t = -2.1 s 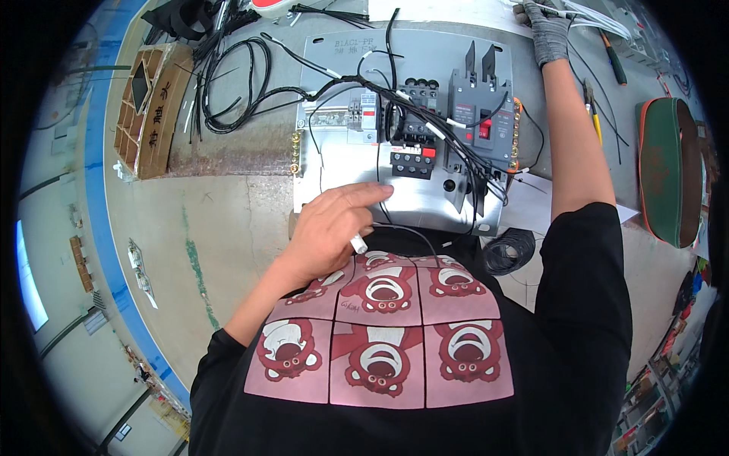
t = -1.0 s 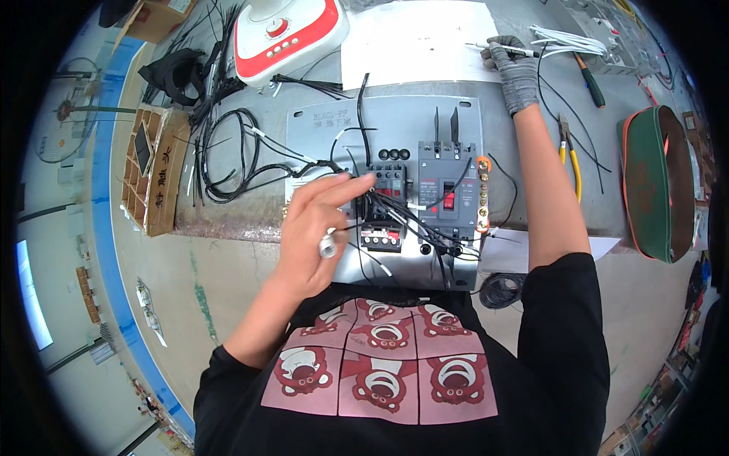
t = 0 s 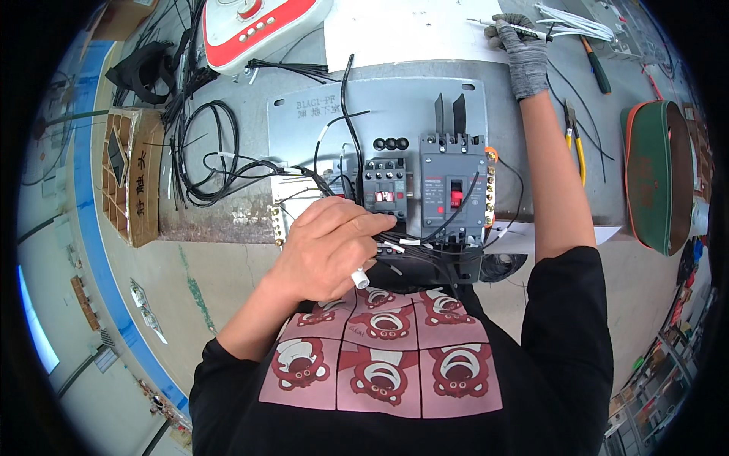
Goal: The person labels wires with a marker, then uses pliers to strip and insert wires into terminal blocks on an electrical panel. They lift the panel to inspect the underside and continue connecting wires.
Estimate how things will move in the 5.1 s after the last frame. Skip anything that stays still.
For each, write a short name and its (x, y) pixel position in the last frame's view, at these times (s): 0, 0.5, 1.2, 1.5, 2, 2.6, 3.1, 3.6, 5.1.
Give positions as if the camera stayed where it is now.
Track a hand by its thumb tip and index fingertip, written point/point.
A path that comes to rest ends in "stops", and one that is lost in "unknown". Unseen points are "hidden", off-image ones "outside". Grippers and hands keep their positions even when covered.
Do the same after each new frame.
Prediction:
white marker cap: (359, 278) (358, 276) (359, 284) (360, 287) (361, 285) (357, 289) (348, 282) (344, 289) (364, 288)
left hand: (372, 255)/(364, 248) (372, 258)/(360, 248) (375, 259)/(364, 254) (375, 258)/(368, 255) (377, 261)/(365, 257) (375, 257)/(363, 255) (370, 253)/(358, 249) (361, 261)/(351, 255) (382, 259)/(370, 259)

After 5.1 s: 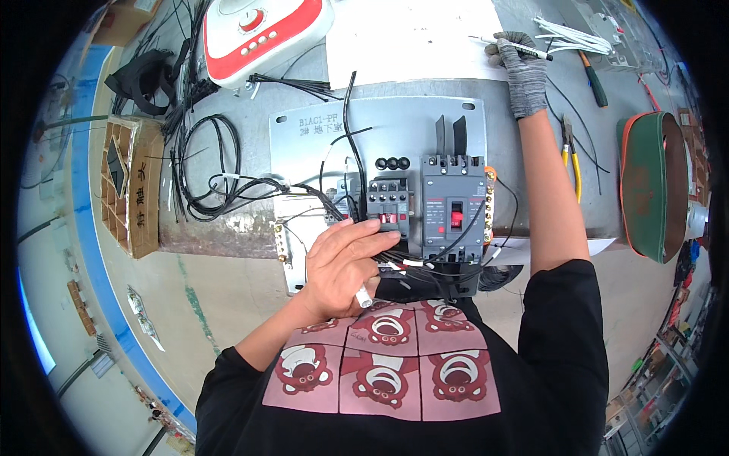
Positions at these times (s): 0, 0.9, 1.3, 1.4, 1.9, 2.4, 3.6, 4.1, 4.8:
white marker pen: (519, 47) (487, 226) (484, 235) (485, 235) (482, 232) (487, 229) (561, 318) (544, 288) (475, 193)
white marker cap: (363, 298) (369, 296) (372, 296) (372, 296) (370, 297) (356, 304) outside (278, 429) (283, 305)
black wire with white label sleeve: hidden hidden hidden hidden hidden hidden (356, 455) (343, 427) (339, 321)
left hand: (381, 270)/(369, 270) (389, 265)/(375, 268) (390, 263)/(378, 268) (392, 265)/(378, 268) (390, 265)/(377, 268) (376, 273)/(361, 270) (357, 412)/(332, 440) (355, 392)/(324, 397) (355, 271)/(328, 259)
right hand: (499, 40)/(496, 37) (466, 222)/(471, 201) (450, 230)/(461, 214) (452, 230)/(463, 213) (447, 223)/(457, 209) (457, 225)/(467, 206) (550, 335)/(568, 279) (539, 306)/(544, 251) (440, 198)/(434, 178)

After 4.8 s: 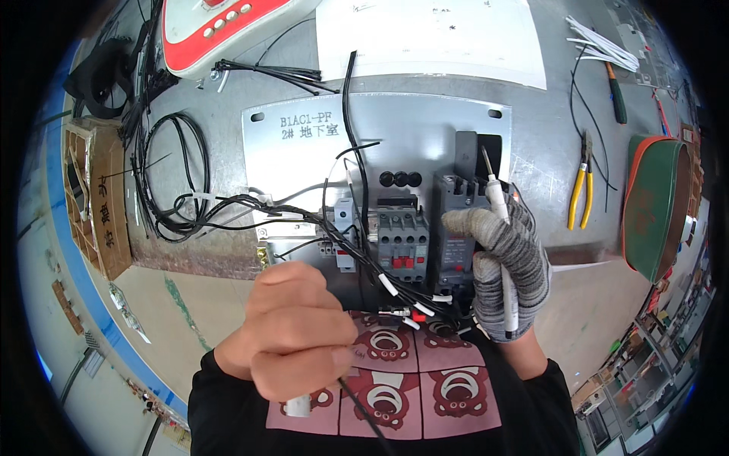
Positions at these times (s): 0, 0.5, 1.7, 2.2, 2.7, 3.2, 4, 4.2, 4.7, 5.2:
white marker pen: (502, 249) (480, 238) (481, 243) (483, 246) (520, 257) (511, 265) (590, 196) (558, 166) (537, 152) (555, 166)
white marker cap: (297, 405) (291, 333) (333, 311) (332, 305) (330, 307) (328, 305) (175, 331) (175, 196) (221, 136) (178, 124)
black wire with white label sleeve: (355, 401) (340, 370) (334, 358) stops
left hand: (366, 344)/(342, 358) (358, 290)/(339, 283) (356, 262)/(345, 269) (377, 284)/(344, 266) (361, 265)/(351, 257) (356, 270)/(350, 258) (198, 286)/(202, 266) (185, 181)/(200, 171) (232, 129)/(247, 127) (189, 118)/(203, 113)
right hand: (459, 248)/(455, 225) (440, 243)/(441, 213) (433, 245)/(432, 231) (436, 252)/(434, 236) (448, 273)/(449, 255) (481, 254)/(479, 215) (582, 175)/(583, 141) (542, 148)/(549, 125) (518, 133)/(524, 116) (530, 138)/(537, 126)

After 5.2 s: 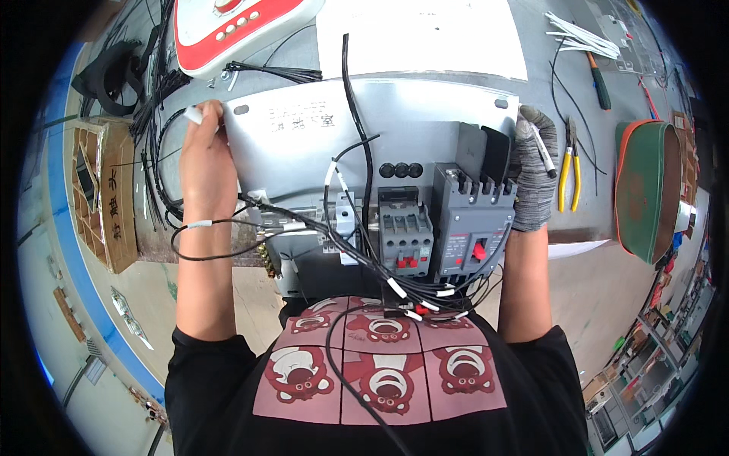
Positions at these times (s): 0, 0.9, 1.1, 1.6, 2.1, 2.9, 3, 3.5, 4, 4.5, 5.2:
white marker pen: (542, 149) (611, 306) (607, 315) (615, 337) (613, 291) (596, 285) (594, 287) (575, 292) (584, 304) (591, 305) (594, 299)
white marker cap: (194, 115) (83, 332) (86, 341) (79, 351) (77, 342) (127, 410) (131, 414) (159, 432) (134, 415) (123, 402) (116, 389)
metal electrical panel with breakers and wiring: (376, 201) (366, 371) (358, 382) (354, 409) (352, 371) (359, 370) (360, 370) (366, 365) (365, 385) (350, 390) (348, 393)
left hand: (204, 109)/(217, 106) (75, 309)/(84, 287) (77, 323)/(87, 303) (68, 334)/(77, 313) (67, 326)/(70, 299) (111, 400)/(125, 378) (116, 404)/(127, 383) (147, 422)/(163, 409) (121, 405)/(129, 386) (109, 389)/(118, 373) (104, 377)/(108, 358)
right hand: (517, 125)/(524, 114) (603, 285)/(629, 252) (602, 301)/(626, 265) (614, 330)/(638, 285) (598, 294)/(620, 243) (570, 313)/(588, 250) (569, 316)/(587, 254) (556, 345)/(571, 294) (572, 328)/(582, 269) (579, 330)/(580, 269) (579, 328)/(597, 245)

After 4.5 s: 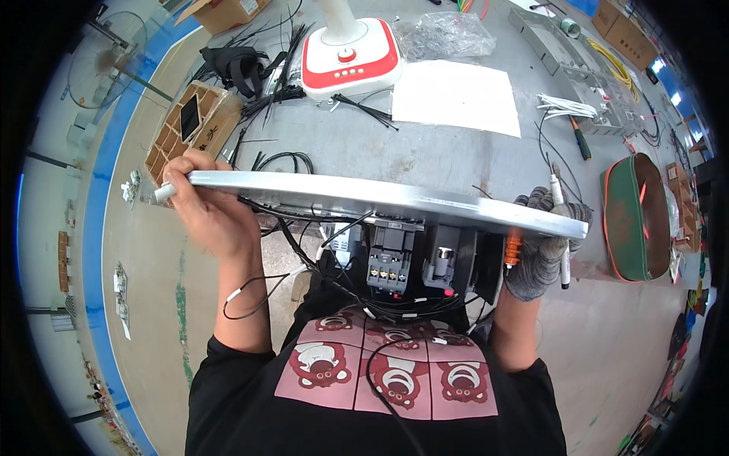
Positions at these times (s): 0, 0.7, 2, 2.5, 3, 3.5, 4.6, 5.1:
white marker cap: (165, 192) (167, 186) (166, 190) (167, 183) (167, 190) (168, 188) (170, 175) (172, 181)
metal electrical panel with breakers and wiring: (382, 220) (379, 219) (405, 219) (400, 215) (378, 221) (373, 217) (373, 210) (370, 208)
left hand: (170, 171)/(194, 168) (173, 166)/(194, 159) (167, 171)/(195, 169) (173, 168)/(200, 160) (171, 172)/(196, 164) (173, 170)/(198, 161) (177, 158)/(198, 149) (178, 164)/(203, 155)
right hand: (556, 237)/(547, 207) (555, 233)/(556, 192) (541, 235)/(550, 192) (545, 233)/(550, 193) (557, 235)/(552, 200) (558, 235)/(561, 192) (569, 225)/(572, 192) (574, 225)/(560, 194)

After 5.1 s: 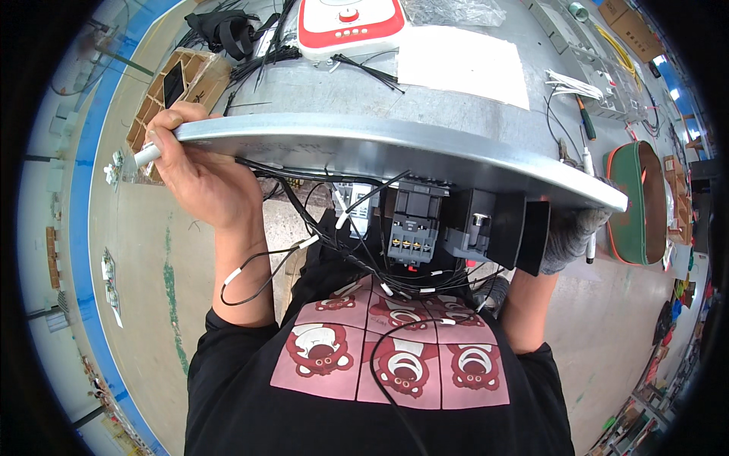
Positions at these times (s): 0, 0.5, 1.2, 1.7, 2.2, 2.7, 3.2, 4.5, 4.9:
white marker pen: (591, 203) (596, 200) (593, 131) (560, 117) (529, 133) (522, 145) (575, 152) (553, 207) (534, 201)
white marker cap: (147, 155) (158, 116) (223, 27) (282, 34) (289, 67) (291, 78) (265, 58) (465, 170) (473, 188)
metal electrical panel with breakers and wiring: (398, 179) (420, 159) (432, 110) (427, 135) (411, 166) (406, 171) (424, 159) stops
left hand: (153, 133)/(184, 120) (165, 96)/(196, 67) (243, 18)/(259, 26) (298, 28)/(308, 40) (302, 67)/(304, 77) (303, 77)/(308, 88) (281, 57)/(289, 66) (450, 174)/(460, 161) (462, 192)/(463, 179)
right hand: (599, 211)/(583, 176) (597, 181)/(600, 149) (571, 91)/(562, 83) (542, 91)/(541, 89) (509, 119)/(516, 110) (507, 131)/(512, 124) (567, 124)/(552, 116) (523, 205)/(518, 179) (508, 184)/(495, 183)

